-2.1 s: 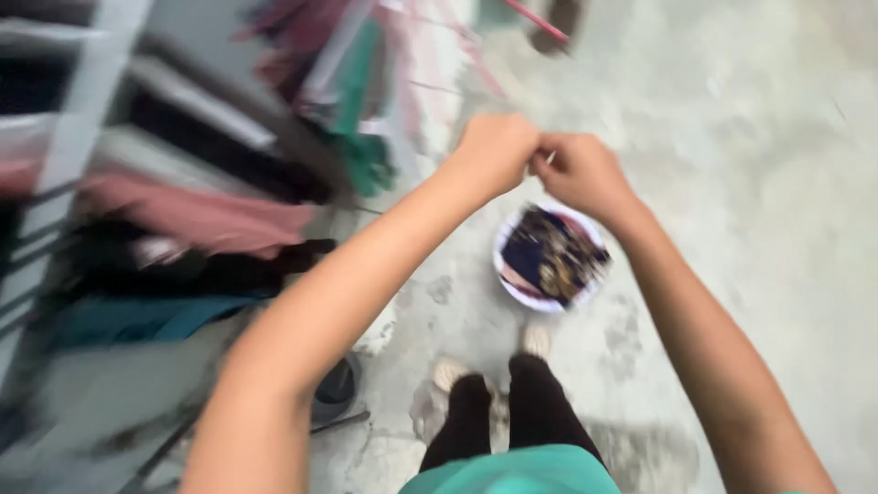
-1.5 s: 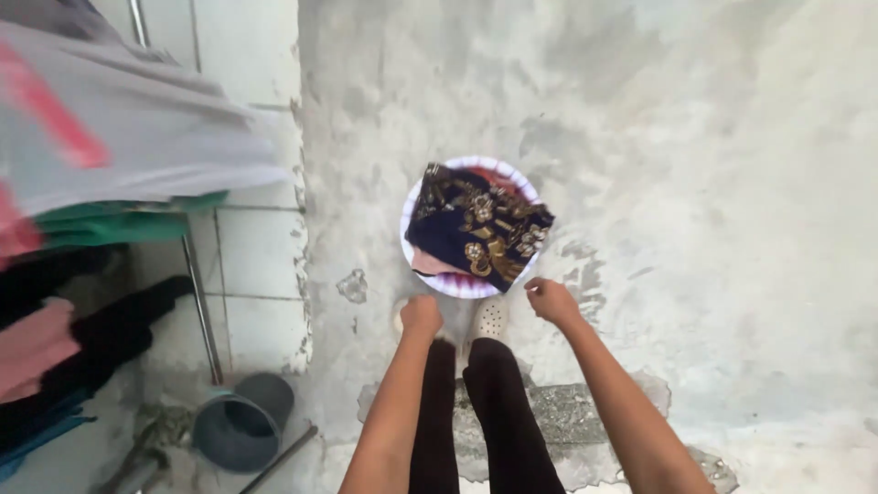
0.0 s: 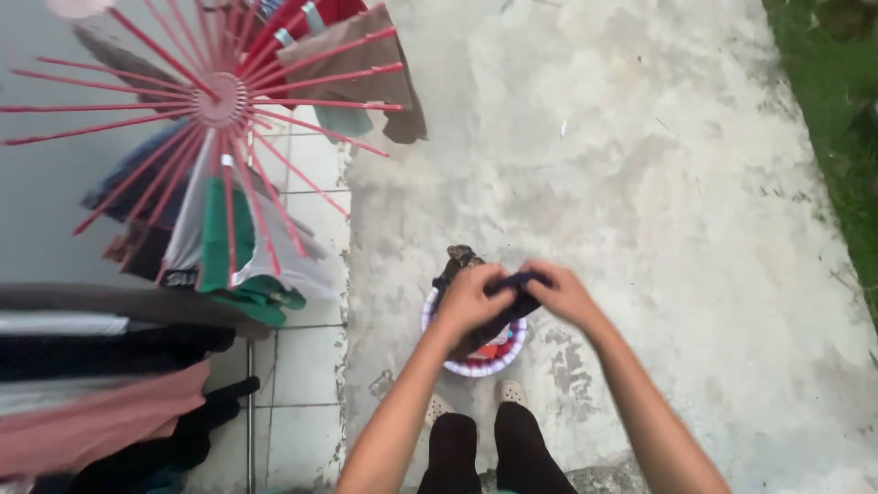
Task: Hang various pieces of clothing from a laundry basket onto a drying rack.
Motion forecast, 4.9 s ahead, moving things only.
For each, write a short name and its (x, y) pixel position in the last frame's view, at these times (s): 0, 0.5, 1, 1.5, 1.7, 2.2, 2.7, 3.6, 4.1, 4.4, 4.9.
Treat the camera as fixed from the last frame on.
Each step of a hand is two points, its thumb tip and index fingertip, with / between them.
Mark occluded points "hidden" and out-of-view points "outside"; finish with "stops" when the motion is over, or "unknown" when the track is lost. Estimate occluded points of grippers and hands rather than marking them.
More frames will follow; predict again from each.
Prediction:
navy and gold batik shirt: (483, 305) (508, 321) (541, 318) (532, 322) (541, 337) (523, 344) (522, 303) (500, 334) (476, 284) (498, 370) (447, 421)
left hand: (510, 294)/(508, 282) (523, 275)/(509, 263) (484, 294)/(485, 295) (486, 298)/(478, 286) (490, 326)/(486, 309) (468, 314)/(474, 315) (408, 279)/(407, 271) (398, 289)/(403, 274) (442, 357)/(438, 346) (392, 373)/(395, 365) (364, 484)/(366, 467)
right hand: (528, 285)/(521, 281) (544, 258)/(538, 261) (581, 260)/(594, 257) (583, 266)/(579, 269) (580, 279)/(566, 272) (571, 347)/(560, 305) (610, 274)/(605, 249) (565, 263)/(564, 254) (569, 336)/(540, 330) (548, 283)/(544, 286) (491, 375)/(451, 343)

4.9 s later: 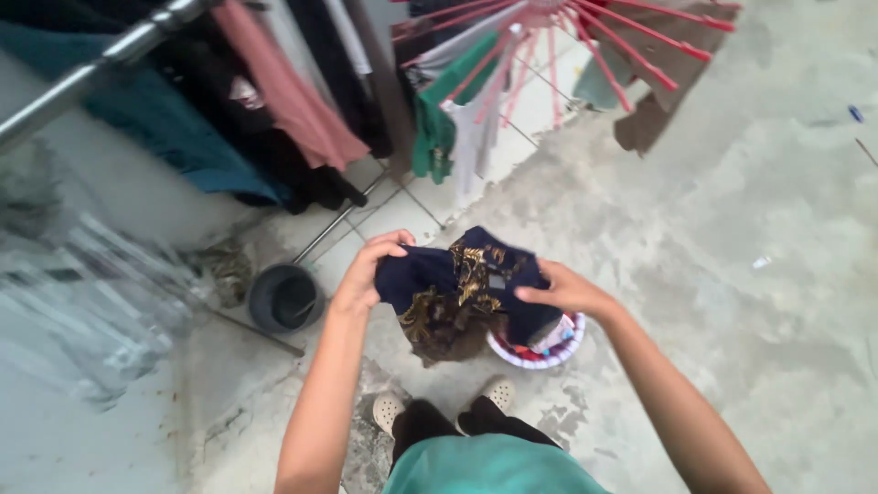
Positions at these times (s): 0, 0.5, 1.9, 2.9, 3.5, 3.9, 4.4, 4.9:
navy and gold batik shirt: (464, 292) (379, 294) (452, 295) (442, 345) (408, 294) (381, 280) (379, 272) (339, 315)
left hand: (399, 251)/(408, 246) (352, 299)/(324, 264) (402, 254)/(405, 249) (416, 295)/(431, 302) (391, 284)/(396, 294) (350, 277)/(364, 277) (306, 254)/(319, 249) (269, 267)/(293, 264)
right hand: (519, 299)/(513, 261) (421, 274)/(419, 275) (472, 264)/(486, 267) (433, 301)/(434, 292) (425, 377)/(408, 342) (430, 266)/(427, 247) (419, 203)/(415, 174) (397, 348)/(395, 334)

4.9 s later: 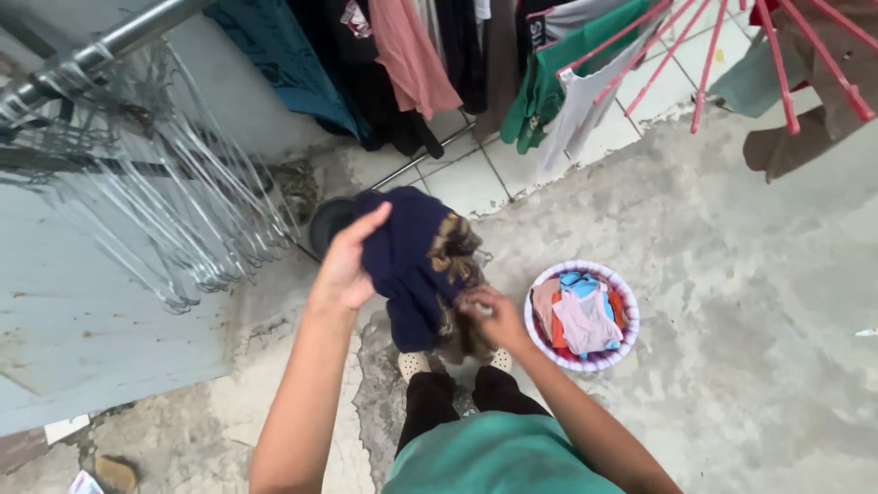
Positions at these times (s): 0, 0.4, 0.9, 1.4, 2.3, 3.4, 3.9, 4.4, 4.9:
navy and gold batik shirt: (423, 270) (400, 269) (433, 259) (436, 284) (425, 304) (394, 295) (360, 341) (359, 329) (373, 324)
metal wire hanger: hidden hidden hidden hidden hidden hidden (268, 142) (275, 123) (296, 130)
left hand: (384, 208)/(405, 211) (324, 232)/(330, 240) (374, 223)/(391, 218) (406, 236)/(421, 236) (380, 284)/(392, 284) (345, 288)/(378, 262) (337, 309)/(358, 293) (335, 305)/(353, 288) (349, 299)/(366, 282)
right hand: (460, 315)/(461, 301) (540, 227)/(533, 226) (513, 192)/(505, 184) (494, 220)/(484, 213) (514, 193)/(512, 181) (388, 297)/(350, 270) (265, 142)/(274, 124) (275, 118)/(275, 110) (303, 132)/(296, 114)

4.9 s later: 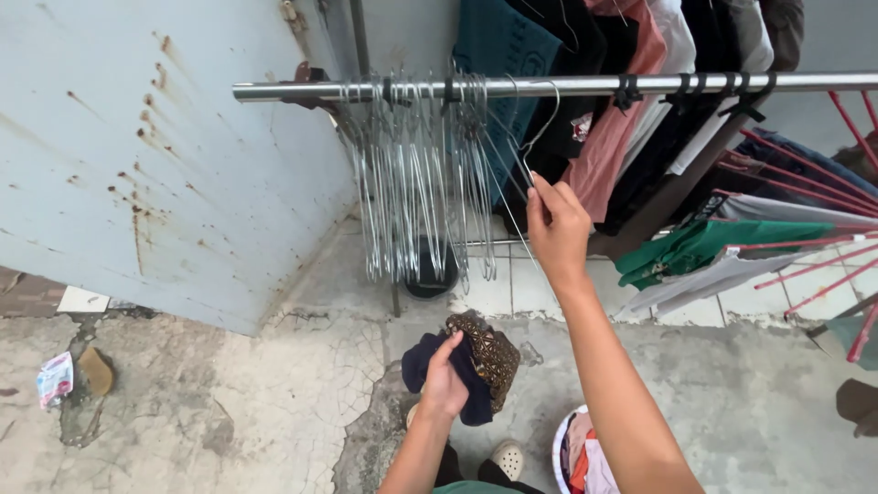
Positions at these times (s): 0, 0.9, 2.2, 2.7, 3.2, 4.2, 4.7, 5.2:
navy and gold batik shirt: (466, 366) (491, 356) (578, 342) (614, 352) (577, 361) (679, 395) (648, 415) (571, 378)
metal wire hanger: (528, 185) (618, 393) (645, 390) hidden hidden hidden hidden (678, 391)
left hand: (458, 333)/(477, 326) (478, 332)/(499, 327) (644, 373)/(619, 354) (565, 316)/(543, 304) (588, 297)/(558, 296) (564, 302)/(546, 312) (715, 381)/(699, 370) (542, 339)/(528, 346)
right hand: (532, 190)/(536, 174) (700, 454)/(694, 432) (603, 392)/(628, 377) (810, 379)/(796, 376) (673, 425)/(671, 409) (841, 425)/(835, 429) (681, 390)/(695, 372) (691, 395)/(677, 392)

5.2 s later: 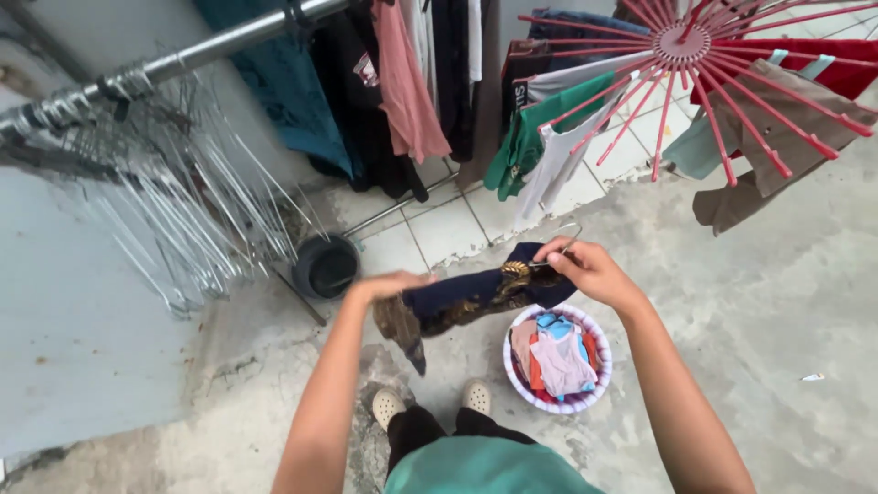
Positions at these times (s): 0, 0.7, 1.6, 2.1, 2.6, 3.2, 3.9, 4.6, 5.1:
navy and gold batik shirt: (466, 298) (512, 296) (517, 295) (530, 266) (504, 265) (441, 250) (412, 213) (272, 204) (272, 204)
metal wire hanger: (540, 261) (584, 262) (520, 248) (525, 225) (443, 219) (451, 210) (403, 157) (327, 100) hidden
left hand: (433, 278)/(431, 290) (460, 271)/(459, 273) (477, 226)/(475, 198) (534, 196)/(498, 204) (430, 187)/(401, 195) (442, 158)/(408, 168) (342, 187)/(321, 173) (427, 242)/(421, 231) (505, 339)/(503, 335)
right hand: (550, 258)/(541, 261) (606, 259)/(598, 264) (545, 254)/(538, 252) (652, 257)/(655, 222) (639, 252)/(636, 241) (529, 257)/(528, 245) (476, 163)/(471, 150) (455, 234)/(446, 233) (562, 347)/(555, 346)

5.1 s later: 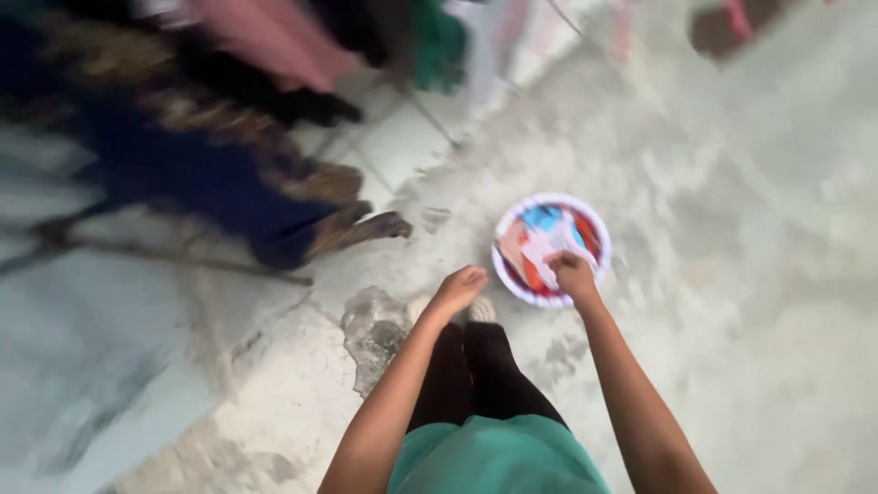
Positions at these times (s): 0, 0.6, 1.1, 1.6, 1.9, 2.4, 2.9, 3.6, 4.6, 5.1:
pale pink undershirt: (553, 250) (553, 250) (568, 239) (601, 219) (553, 291) (560, 234) (696, 205) (860, 128) outside outside
left hand: (487, 278)/(486, 270) (500, 275)/(496, 277) (543, 224)/(536, 219) (598, 254)/(597, 257) (598, 287)/(596, 278) (472, 202)/(478, 188) (657, 119)/(660, 125) outside outside outside
right hand: (552, 261)/(545, 262) (551, 334)/(546, 334) (543, 267)/(540, 266) (619, 274)/(616, 271) (525, 289)/(530, 292) (663, 260)/(662, 255) (810, 209)/(790, 207) outside outside outside

